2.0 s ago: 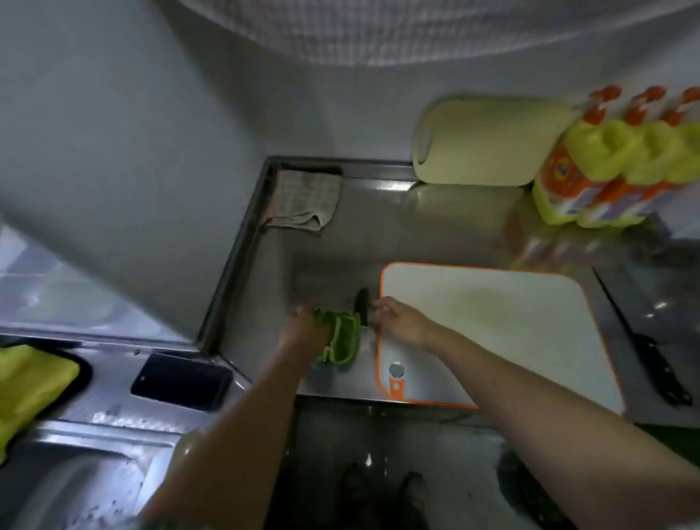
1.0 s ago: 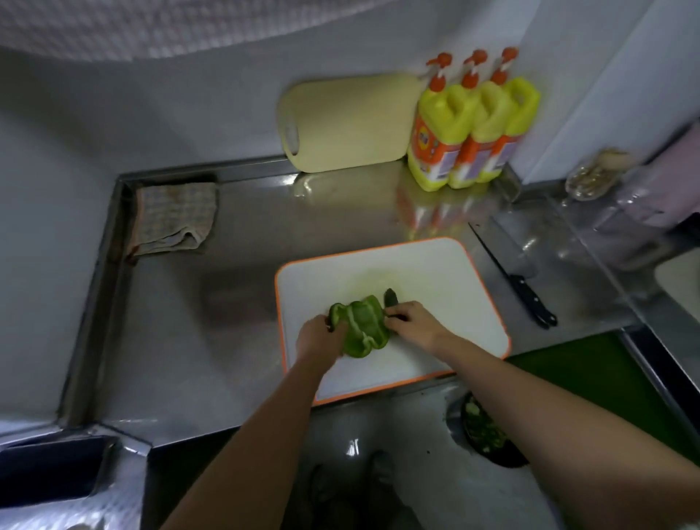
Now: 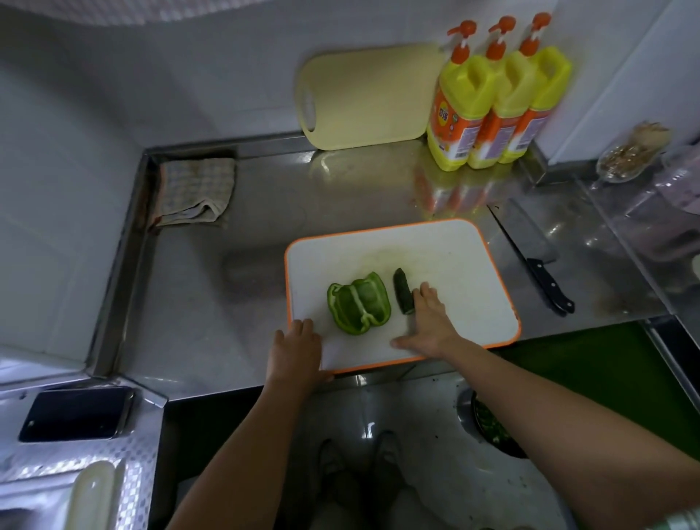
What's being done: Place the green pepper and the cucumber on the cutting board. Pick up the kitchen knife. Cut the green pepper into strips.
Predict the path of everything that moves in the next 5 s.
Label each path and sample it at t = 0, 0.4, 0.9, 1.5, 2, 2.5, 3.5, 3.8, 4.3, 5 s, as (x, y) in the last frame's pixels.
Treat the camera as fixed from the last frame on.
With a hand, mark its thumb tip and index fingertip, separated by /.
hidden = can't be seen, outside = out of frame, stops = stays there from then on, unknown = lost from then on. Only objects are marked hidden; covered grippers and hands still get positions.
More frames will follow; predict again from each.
green bell pepper: (360, 303) (360, 303) (360, 303) (360, 303) (338, 304) (331, 296) (336, 468) (336, 468) (323, 408) (350, 370)
short dark green cucumber piece: (402, 291) (402, 291) (402, 291) (402, 291) (402, 291) (402, 291) (374, 340) (315, 332) hidden hidden
black-handled kitchen cleaver: (532, 254) (532, 254) (532, 254) (516, 244) (406, 266) (403, 260) (418, 274) (399, 274) (371, 276) (384, 283)
white cutting board with orange rim: (399, 293) (368, 300) stops
left hand: (333, 368)/(314, 332) (302, 373)/(278, 345) (410, 312)/(401, 281) (376, 315)/(370, 295) (356, 331)/(324, 275) (341, 317)/(318, 267) (381, 310)/(371, 291) (314, 287)/(305, 274) (306, 301)/(277, 292) (331, 289)/(321, 288)
right hand: (388, 339)/(418, 284) (360, 349)/(385, 291) (496, 289)/(507, 276) (498, 266)/(514, 269) (410, 291)/(413, 299) (404, 279)/(404, 285) (416, 294)/(409, 299) (396, 292)/(391, 299) (374, 304)/(368, 301) (396, 312)/(392, 316)

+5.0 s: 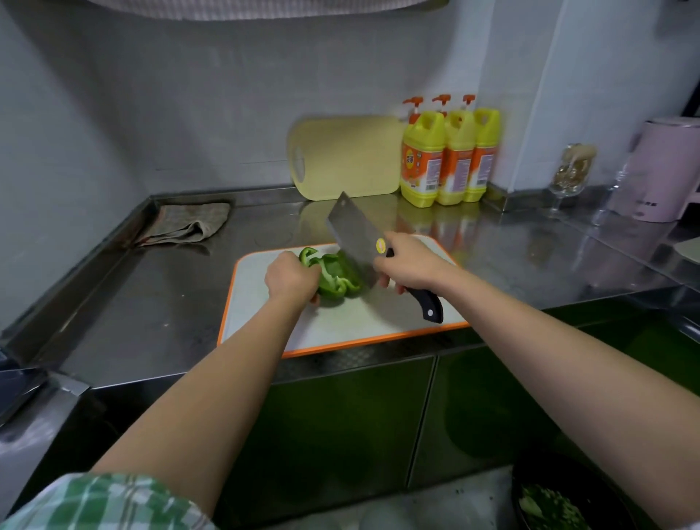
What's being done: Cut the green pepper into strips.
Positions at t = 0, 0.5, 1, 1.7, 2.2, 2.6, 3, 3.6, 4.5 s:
green bell pepper: (330, 274) (326, 276) (324, 279) (318, 278) (329, 274) (326, 279) (333, 280) (331, 280) (305, 287)
black-handled kitchen cleaver: (369, 248) (358, 259) (345, 264) (328, 256) (350, 253) (350, 250) (354, 258) (369, 247) (331, 268)
left hand: (313, 266)/(302, 273) (312, 265)/(306, 274) (309, 269)/(300, 273) (301, 275)/(298, 276) (317, 267)/(320, 272) (315, 269)/(314, 282) (321, 264)/(317, 275) (266, 281)/(264, 266) (280, 266)/(281, 252)
right hand: (383, 260)/(378, 261) (370, 274)/(368, 270) (359, 278)/(362, 274) (348, 283)/(348, 280) (364, 268)/(366, 258) (362, 269)/(364, 260) (369, 273)/(369, 264) (375, 260)/(378, 254) (343, 282)/(343, 268)

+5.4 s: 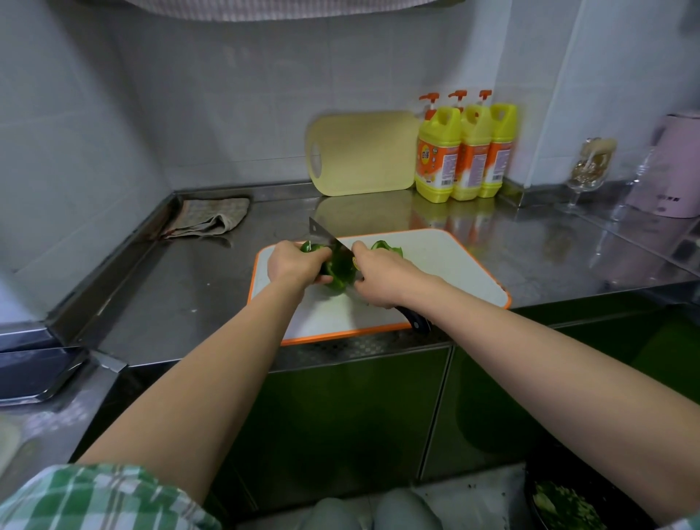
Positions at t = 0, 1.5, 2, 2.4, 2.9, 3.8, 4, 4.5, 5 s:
green bell pepper: (331, 268) (333, 264) (325, 277) (335, 281) (337, 282) (366, 266) (386, 261) (389, 265) (395, 272)
black-handled kitchen cleaver: (340, 250) (367, 261) (351, 250) (355, 265) (351, 261) (417, 228) (436, 251) (429, 240) (413, 249)
left hand: (330, 251)/(326, 257) (342, 265)/(310, 265) (306, 264)/(302, 273) (321, 270)/(313, 277) (321, 272)/(315, 279) (326, 256)/(319, 248) (381, 253)/(363, 253) (377, 259)/(373, 249) (373, 266)/(366, 267)
right hand: (358, 275)/(357, 260) (379, 274)/(374, 271) (368, 267)/(365, 258) (376, 280)/(374, 272) (373, 284)/(366, 273) (416, 242)/(417, 236) (433, 266)/(433, 264) (437, 257)/(431, 251) (429, 268)/(424, 260)

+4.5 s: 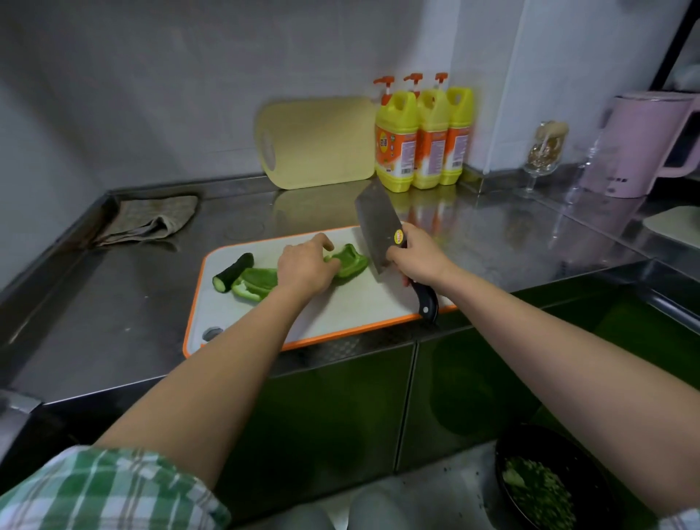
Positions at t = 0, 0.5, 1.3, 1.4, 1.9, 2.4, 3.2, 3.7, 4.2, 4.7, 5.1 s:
green bell pepper: (347, 263) (352, 271) (341, 276) (338, 277) (353, 270) (348, 269) (339, 271) (339, 273) (337, 273) (334, 272) (315, 263)
black-handled kitchen cleaver: (386, 235) (369, 246) (362, 253) (362, 249) (386, 247) (383, 244) (371, 245) (361, 245) (356, 254) (349, 258) (342, 256)
left hand: (333, 258)/(329, 247) (329, 266)/(321, 268) (321, 264)/(324, 263) (317, 262)/(329, 257) (350, 264)/(330, 239) (336, 277)/(347, 271) (331, 273)/(317, 273) (331, 265)/(318, 273) (326, 260)/(317, 271) (320, 265)/(313, 272) (301, 253)/(297, 248)
right hand: (395, 253)/(388, 247) (387, 265)/(382, 257) (383, 276)/(378, 268) (382, 269)/(377, 263) (389, 265)/(380, 263) (389, 261)/(378, 259) (387, 266)/(374, 260) (380, 268)/(368, 261) (378, 271)/(370, 267) (374, 283)/(369, 281) (366, 283)/(361, 279)

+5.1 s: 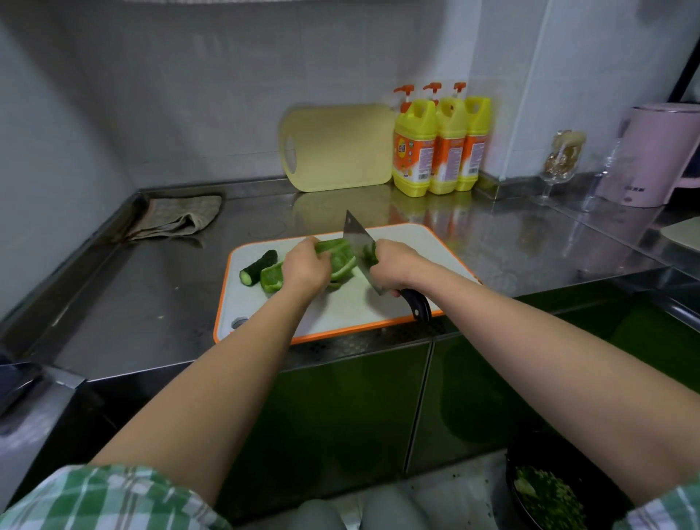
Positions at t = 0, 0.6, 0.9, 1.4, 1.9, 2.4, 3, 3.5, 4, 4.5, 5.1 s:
green bell pepper: (337, 261) (314, 266) (319, 269) (323, 269) (327, 269) (331, 269) (282, 264) (263, 272) (312, 263) (365, 254) (357, 262)
black-handled kitchen cleaver: (364, 255) (406, 247) (387, 248) (359, 251) (361, 253) (367, 254) (337, 256) (289, 253) (353, 231) (389, 226) (373, 228)
left hand: (324, 250)/(320, 246) (293, 258)/(289, 258) (303, 256)/(284, 257) (305, 255)/(274, 265) (316, 258)/(286, 254) (331, 268)/(307, 258) (274, 263)/(264, 261) (246, 267)/(236, 269) (309, 259)/(298, 250) (330, 240)/(327, 251) (337, 236)/(325, 258)
right hand: (386, 280)/(381, 276) (415, 262)/(411, 270) (401, 267)/(401, 268) (376, 273)/(376, 282) (384, 285)/(383, 288) (380, 275)/(383, 282) (355, 288)/(351, 300) (303, 274)/(298, 287) (357, 247)/(354, 258) (372, 255)/(383, 252) (361, 257)/(374, 252)

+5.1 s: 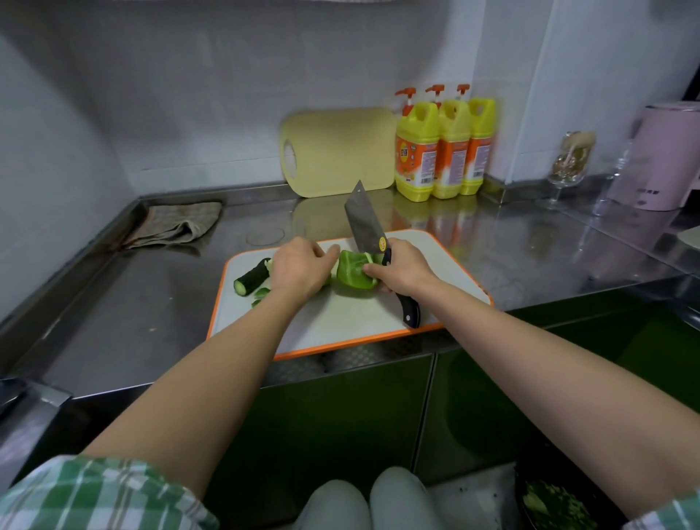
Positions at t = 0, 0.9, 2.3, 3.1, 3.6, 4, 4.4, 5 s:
green bell pepper: (355, 271) (368, 276) (362, 279) (360, 282) stops
black-handled kitchen cleaver: (372, 235) (379, 258) (378, 262) (358, 253) (378, 252) (377, 263) (373, 263) (384, 243)
left hand: (334, 244)/(322, 267) (350, 266)/(358, 282) (346, 273)/(351, 291) (345, 279)/(350, 292) (345, 275)/(350, 288) (346, 278)/(349, 289) (346, 280)/(353, 295) (348, 274)/(354, 293)
right hand: (360, 265)/(373, 261) (399, 269)/(397, 281) (402, 268)/(402, 278) (380, 276)/(379, 284) (401, 263)/(400, 274) (401, 272)/(400, 283) (400, 285)/(397, 289) (397, 259)/(401, 267)

